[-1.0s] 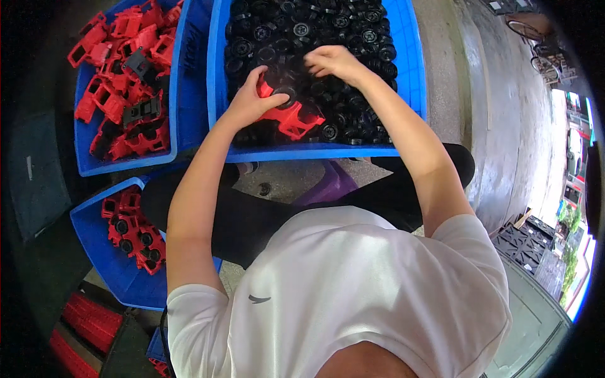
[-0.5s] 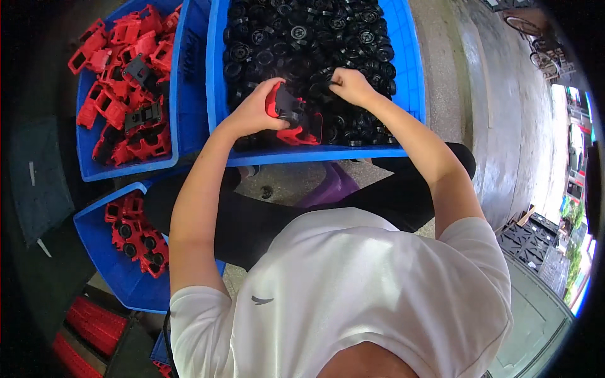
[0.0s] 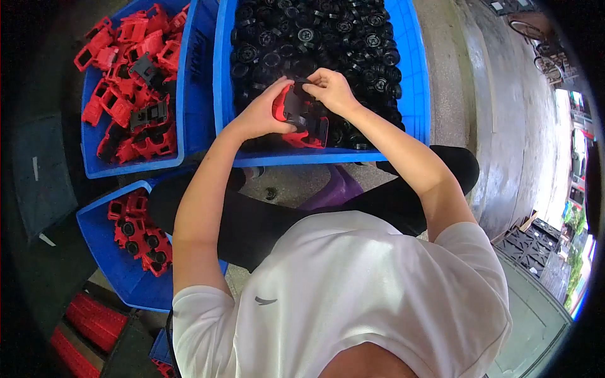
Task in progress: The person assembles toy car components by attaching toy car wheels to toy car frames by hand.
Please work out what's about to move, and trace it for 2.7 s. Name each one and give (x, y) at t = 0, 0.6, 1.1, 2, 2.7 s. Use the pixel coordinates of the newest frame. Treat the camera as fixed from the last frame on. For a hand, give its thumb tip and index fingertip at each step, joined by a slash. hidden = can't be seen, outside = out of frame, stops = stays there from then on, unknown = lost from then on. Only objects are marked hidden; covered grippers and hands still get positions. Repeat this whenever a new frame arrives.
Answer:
red toy car frame: (302, 115) (296, 115) (295, 123) (287, 122) (295, 121)
black toy wheel: hidden hidden (307, 85) (303, 117) (305, 133)
left hand: (293, 130)/(292, 81) (289, 129)/(289, 86) (275, 132)/(285, 90) (289, 130)/(290, 98) (294, 135)/(293, 108)
right hand: (303, 89)/(307, 85) (292, 137)/(295, 85) (315, 96)/(309, 85) (309, 119)/(302, 109) (333, 130)/(332, 124)

